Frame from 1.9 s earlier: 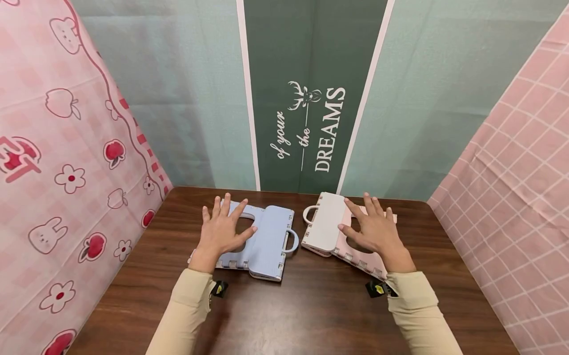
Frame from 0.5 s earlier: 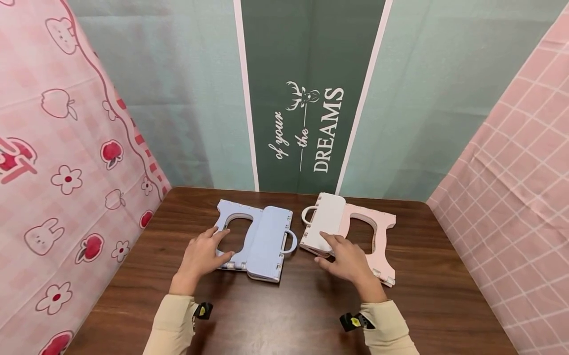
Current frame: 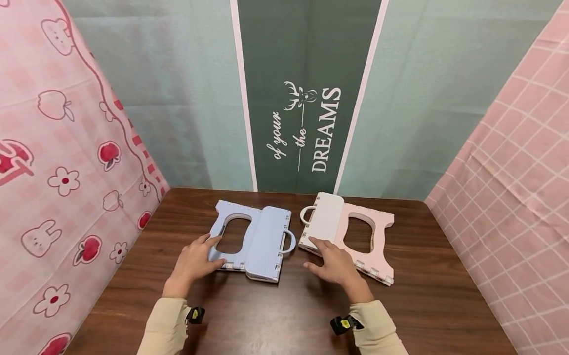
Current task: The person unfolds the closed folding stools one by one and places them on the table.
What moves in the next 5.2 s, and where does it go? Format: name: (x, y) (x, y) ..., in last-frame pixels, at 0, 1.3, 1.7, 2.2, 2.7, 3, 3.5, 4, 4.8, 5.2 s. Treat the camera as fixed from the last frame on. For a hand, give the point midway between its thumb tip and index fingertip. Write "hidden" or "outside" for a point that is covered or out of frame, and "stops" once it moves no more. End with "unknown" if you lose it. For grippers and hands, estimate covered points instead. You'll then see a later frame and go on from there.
left hand: (225, 250) (204, 262) (200, 263) (201, 262) (202, 262) (202, 260) (199, 260) (198, 259) (202, 260) (205, 261)
right hand: (313, 253) (286, 268) (280, 268) (279, 269) (280, 268) (283, 264) (279, 267) (276, 268) (277, 262) (279, 261)

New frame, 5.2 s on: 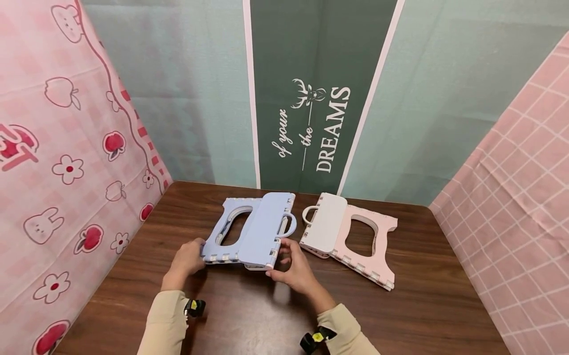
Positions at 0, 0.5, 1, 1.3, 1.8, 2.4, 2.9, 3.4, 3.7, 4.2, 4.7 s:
blue and white folding stool: (249, 231) (250, 228) (251, 227) (251, 226) (252, 224) (254, 222) (254, 220) (256, 218) stops
left hand: (205, 256) (207, 257) (209, 257) (212, 258) (215, 258) (219, 260) (222, 260) (227, 260) (230, 261) (233, 263) (236, 263)
right hand: (279, 260) (279, 256) (276, 252) (276, 249) (277, 246) (276, 241) (277, 237) (277, 232) (277, 228) (274, 223) (271, 218)

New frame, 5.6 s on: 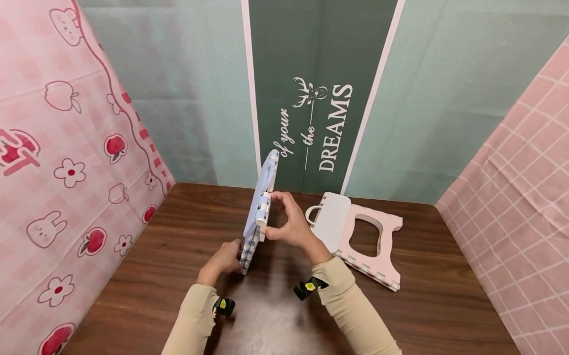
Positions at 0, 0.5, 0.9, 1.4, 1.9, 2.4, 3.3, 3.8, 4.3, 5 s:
left hand: (245, 265) (249, 263) (248, 264) (248, 267) (248, 266) (249, 259) (249, 253) stops
right hand: (271, 215) (263, 212) (261, 212) (257, 212) (256, 211) (258, 213) (252, 212) (253, 217) (259, 229) (250, 243)

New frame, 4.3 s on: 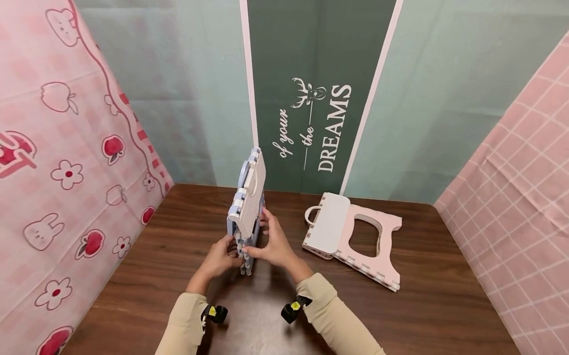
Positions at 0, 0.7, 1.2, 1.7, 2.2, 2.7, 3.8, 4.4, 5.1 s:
right hand: (258, 230) (250, 244) (250, 250) (249, 251) (252, 250) (251, 251) (257, 253) stops

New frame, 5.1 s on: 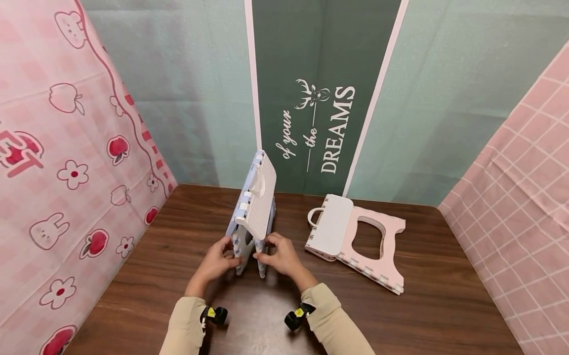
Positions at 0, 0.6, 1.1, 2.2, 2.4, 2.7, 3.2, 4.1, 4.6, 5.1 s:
left hand: (245, 254) (241, 253) (237, 254) (232, 254) (231, 254) (230, 254) (227, 253) (225, 251) stops
right hand: (262, 254) (263, 254) (265, 253) (269, 253) stops

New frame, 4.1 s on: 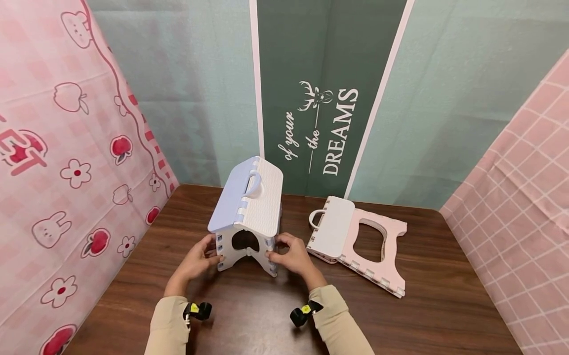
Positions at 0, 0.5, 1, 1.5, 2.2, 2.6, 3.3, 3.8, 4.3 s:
left hand: (226, 252) (225, 250) (225, 248) (225, 247) (224, 244) (216, 237) (218, 227) (234, 226) (241, 221)
right hand: (273, 253) (274, 253) (275, 252) (275, 252) (282, 238) (286, 230) (281, 224) (270, 225) (261, 222)

